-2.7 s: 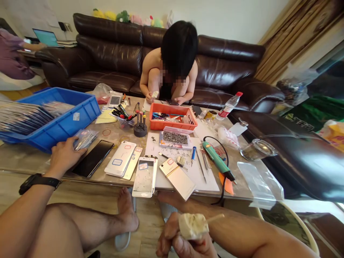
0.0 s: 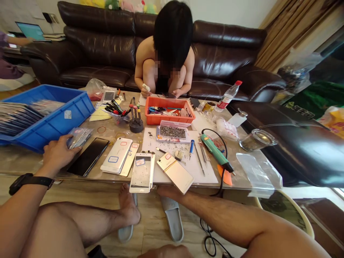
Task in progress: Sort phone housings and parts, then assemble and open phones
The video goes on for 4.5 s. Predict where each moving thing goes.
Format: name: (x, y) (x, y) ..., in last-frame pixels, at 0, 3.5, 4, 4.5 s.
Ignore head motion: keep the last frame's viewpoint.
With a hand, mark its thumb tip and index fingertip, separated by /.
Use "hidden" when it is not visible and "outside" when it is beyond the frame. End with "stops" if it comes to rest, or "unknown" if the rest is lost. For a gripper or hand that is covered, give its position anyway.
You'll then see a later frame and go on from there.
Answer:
partly eaten ice cream bar on a stick: hidden (184, 234) (171, 245) hidden
right hand: (165, 170)/(150, 191) (154, 175)/(149, 181) (162, 225)/(157, 211) (163, 179)/(147, 193)

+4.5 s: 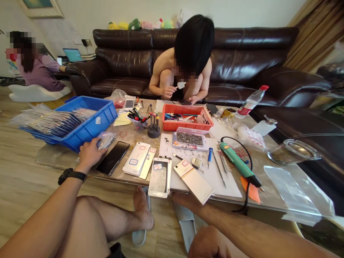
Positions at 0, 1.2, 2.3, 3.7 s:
right hand: (185, 185)/(169, 197) (168, 179)/(156, 183) (164, 184)/(153, 178) (162, 189)/(155, 183)

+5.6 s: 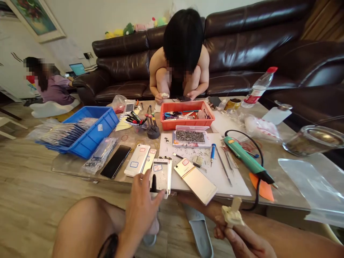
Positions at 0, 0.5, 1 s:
left hand: (157, 184)/(148, 168) (164, 189)/(156, 169) (160, 189)/(150, 170)

